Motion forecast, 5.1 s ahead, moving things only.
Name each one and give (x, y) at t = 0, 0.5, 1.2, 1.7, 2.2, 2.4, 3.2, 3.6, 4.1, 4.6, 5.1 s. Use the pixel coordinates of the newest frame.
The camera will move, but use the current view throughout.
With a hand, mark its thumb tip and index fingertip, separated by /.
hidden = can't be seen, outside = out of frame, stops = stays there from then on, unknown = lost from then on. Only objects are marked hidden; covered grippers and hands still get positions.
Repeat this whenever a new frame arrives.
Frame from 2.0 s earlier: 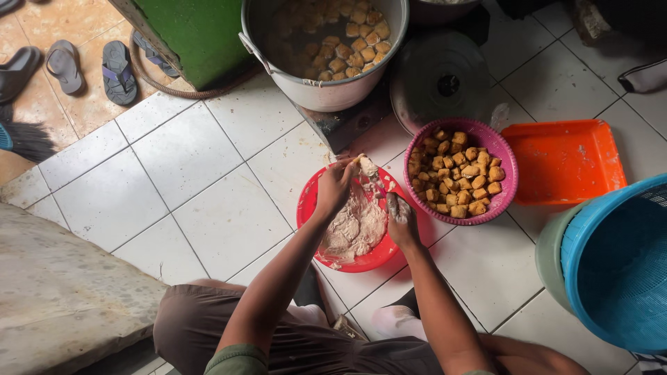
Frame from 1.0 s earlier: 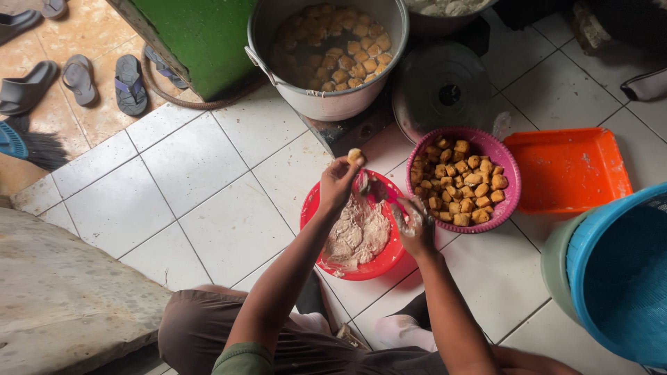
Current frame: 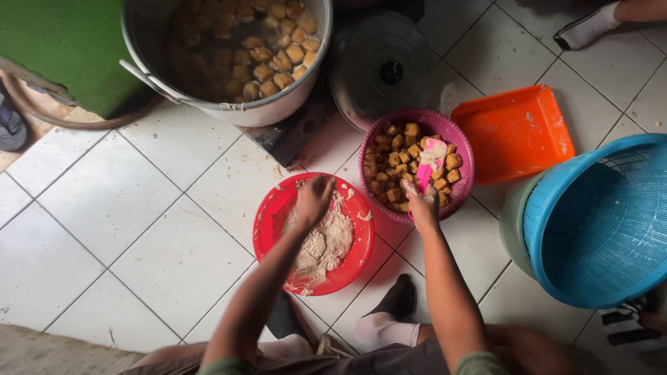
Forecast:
pink spatula: (425, 172) (386, 148) (365, 176) (363, 178) (347, 194) (356, 190) (354, 197) (341, 202) (387, 182) (424, 161) (404, 154)
fried tofu piece: hidden hidden (341, 196) (340, 208) (331, 195) (333, 201) (295, 177) (314, 175) (262, 58) hidden hidden
left hand: (335, 177)/(332, 181) (348, 214)/(350, 215) (333, 192)/(337, 192) (333, 210)/(337, 210) (333, 199)/(335, 183) (328, 214)/(330, 182) (297, 181)/(298, 162) (317, 190)/(313, 170) (270, 62)/(241, 25) (322, 238)/(317, 228) (332, 207)/(336, 198)
right hand: (404, 178)/(411, 184) (373, 162)/(384, 162) (342, 208)/(348, 195) (348, 210)/(352, 199) (359, 208)/(351, 215) (369, 206)/(359, 206) (368, 209)/(364, 208) (353, 204)/(340, 212) (386, 195)/(374, 200) (410, 173)/(414, 166) (380, 170)/(383, 169)

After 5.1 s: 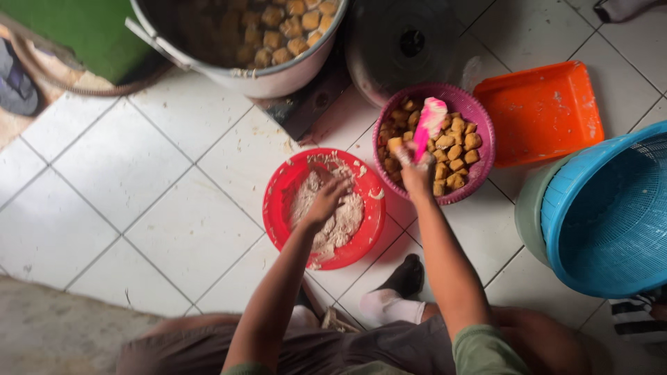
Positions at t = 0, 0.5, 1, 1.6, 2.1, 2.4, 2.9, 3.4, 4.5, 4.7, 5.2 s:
pink spatula: (423, 131) (351, 219) (347, 198) (357, 177) (372, 175) (369, 176) (356, 175) (376, 177) (385, 165) (401, 154) (425, 125)
fried tofu piece: (395, 146) (306, 189) (300, 195) (333, 197) (346, 204) (340, 185) (335, 166) (322, 157) (290, 47) (257, 5) hidden
left hand: (345, 184)/(350, 175) (303, 182)/(315, 187) (302, 190)/(308, 194) (337, 205)/(330, 176) (349, 213)/(339, 200) (336, 184)/(339, 186) (335, 186)/(333, 163) (330, 167)/(328, 151) (296, 58)/(271, 45) outside (359, 198)/(359, 189)
right hand: (397, 147)/(400, 147) (347, 220)/(342, 218) (346, 203)/(341, 200) (342, 200)/(347, 195) (355, 198)/(357, 191) (359, 196)/(357, 192) (377, 190)/(366, 186) (381, 186)/(387, 176) (394, 173)/(375, 183) (402, 168)/(390, 176) (406, 140)/(417, 132)

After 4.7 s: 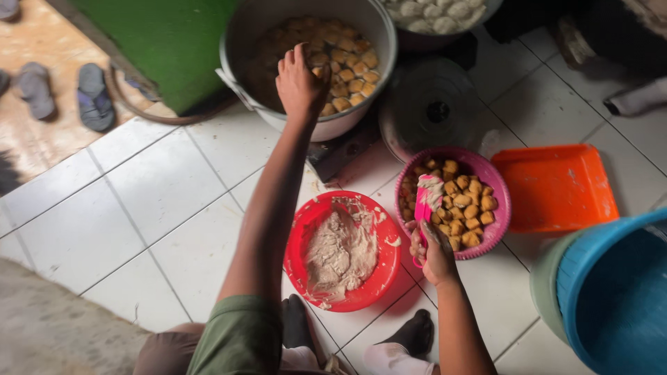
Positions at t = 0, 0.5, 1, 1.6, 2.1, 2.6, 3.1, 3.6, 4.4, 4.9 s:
pink spatula: (424, 208) (447, 186) (435, 206) (416, 209) (392, 234) (395, 228) (406, 226) (406, 226) (395, 229) (388, 229)
fried tofu piece: hidden hidden (403, 217) (374, 229) (367, 216) (378, 227) (377, 214) (365, 209) (356, 209) (351, 212)
left hand: (327, 66)/(308, 46) (379, 245)/(379, 237) (382, 214)/(395, 223) (374, 239)/(374, 220) (362, 219)/(365, 220) (370, 223)/(382, 219) (367, 220)/(376, 209) (356, 214)/(365, 201) (369, 218)/(367, 206) (355, 221)/(359, 199)
right hand: (425, 221)/(412, 227) (428, 197)/(439, 191) (407, 225)/(410, 215) (394, 232)/(396, 226) (400, 243)/(377, 248) (408, 242)/(395, 243) (410, 238)/(407, 223) (414, 239)/(416, 212) (410, 245)/(407, 219) (399, 242)/(400, 211)

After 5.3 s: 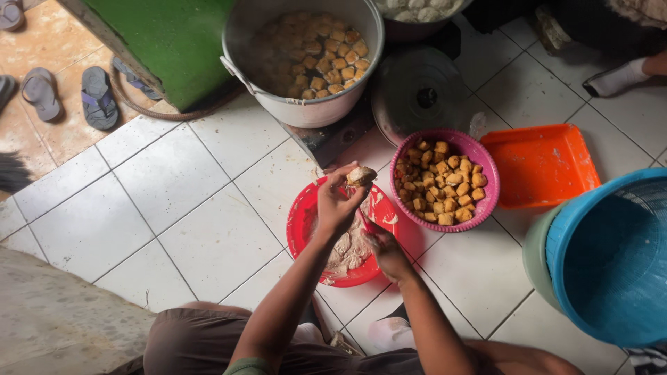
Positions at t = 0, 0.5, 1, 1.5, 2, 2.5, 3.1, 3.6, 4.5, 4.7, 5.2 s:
pink spatula: (365, 221) (406, 215) (467, 196) (453, 176) (404, 203) (372, 228) (347, 211) (376, 207) (375, 218) (374, 212) (386, 210)
fried tofu piece: (360, 177) (318, 71) hidden hidden hidden hidden hidden hidden hidden hidden hidden
fried tofu piece: hidden hidden hidden (419, 184) (371, 209) (319, 206) (325, 223) (361, 219) (348, 197) (358, 198) (357, 198)
left hand: (365, 186)/(361, 172) (325, 75)/(306, 58) (369, 202)/(367, 197) (384, 219)/(387, 212) (373, 209)/(369, 201) (319, 202)/(315, 203) (325, 220)/(323, 221) (357, 215)/(360, 221) (346, 204)/(345, 205) (353, 208)/(355, 196) (360, 212)/(356, 200)
right hand: (365, 233)/(363, 220) (399, 224)/(395, 208) (444, 201)/(445, 200) (426, 183)/(430, 184) (371, 214)/(378, 211) (369, 239)/(370, 237) (349, 215)/(343, 221) (366, 223)/(366, 224) (379, 224)/(376, 234) (385, 223)/(381, 210) (394, 219)/(391, 203)

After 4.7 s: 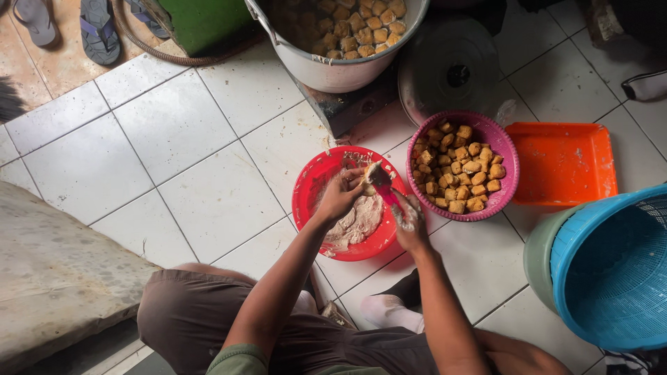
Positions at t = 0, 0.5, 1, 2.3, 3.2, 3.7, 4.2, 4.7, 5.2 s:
pink spatula: (385, 191) (400, 191) (399, 188) (378, 206) (383, 215) (390, 199) (407, 189) (410, 177) (413, 173)
fried tofu piece: (371, 174) (371, 175) (352, 163) (342, 16) hidden hidden hidden hidden hidden
fried tofu piece: hidden hidden hidden hidden (407, 158) (369, 207) (380, 196) (380, 197) (369, 163)
left hand: (365, 184)/(368, 171) (372, 190)/(369, 177) (350, 174)/(356, 160) (356, 11)/outside (403, 161)/(403, 156) (364, 205)/(374, 202) (373, 197)/(374, 200) (369, 191)/(373, 196) (366, 165)/(372, 172)
right hand: (395, 204)/(393, 189) (407, 202)/(406, 185) (408, 202)/(409, 186) (378, 218)/(366, 217) (381, 222)/(375, 224) (371, 212)/(374, 211) (380, 202)/(386, 199) (389, 197)/(389, 198) (400, 192)/(391, 193)

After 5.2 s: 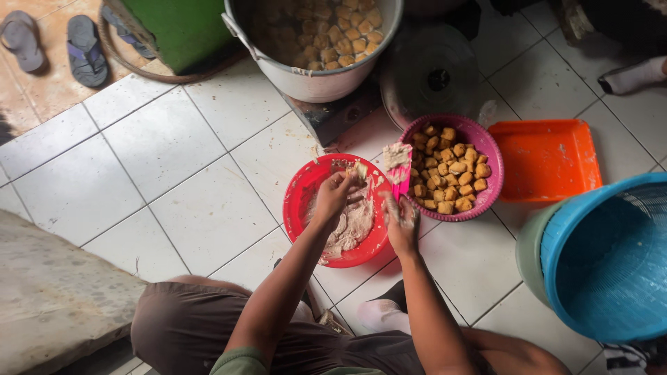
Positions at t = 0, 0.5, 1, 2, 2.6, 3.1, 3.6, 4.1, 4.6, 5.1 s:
pink spatula: (399, 178) (383, 186) (396, 174) (380, 170) (404, 197) (480, 190) (446, 168) (441, 164) (369, 206) (358, 213)
fried tofu piece: (356, 171) (367, 167) (374, 168) (359, 155) (327, 49) hidden hidden hidden hidden hidden
fried tofu piece: hidden hidden hidden hidden hidden hidden hidden (420, 173) (337, 190) (324, 192)
left hand: (354, 173)/(360, 179) (357, 168)/(370, 168) (360, 181)/(370, 163) (360, 162)/(358, 147) (344, 51)/(319, 22) (359, 187)/(356, 178) (373, 221)/(371, 216) (376, 197)/(383, 197) (330, 183)/(343, 177) (321, 185)/(332, 179)
right hand: (388, 198)/(379, 199) (397, 203)/(387, 200) (401, 190)/(402, 179) (399, 197)/(390, 188) (407, 206)/(390, 204) (453, 187)/(455, 187) (436, 177)/(440, 177) (417, 176)/(422, 176) (364, 217)/(363, 214) (354, 214)/(348, 211)

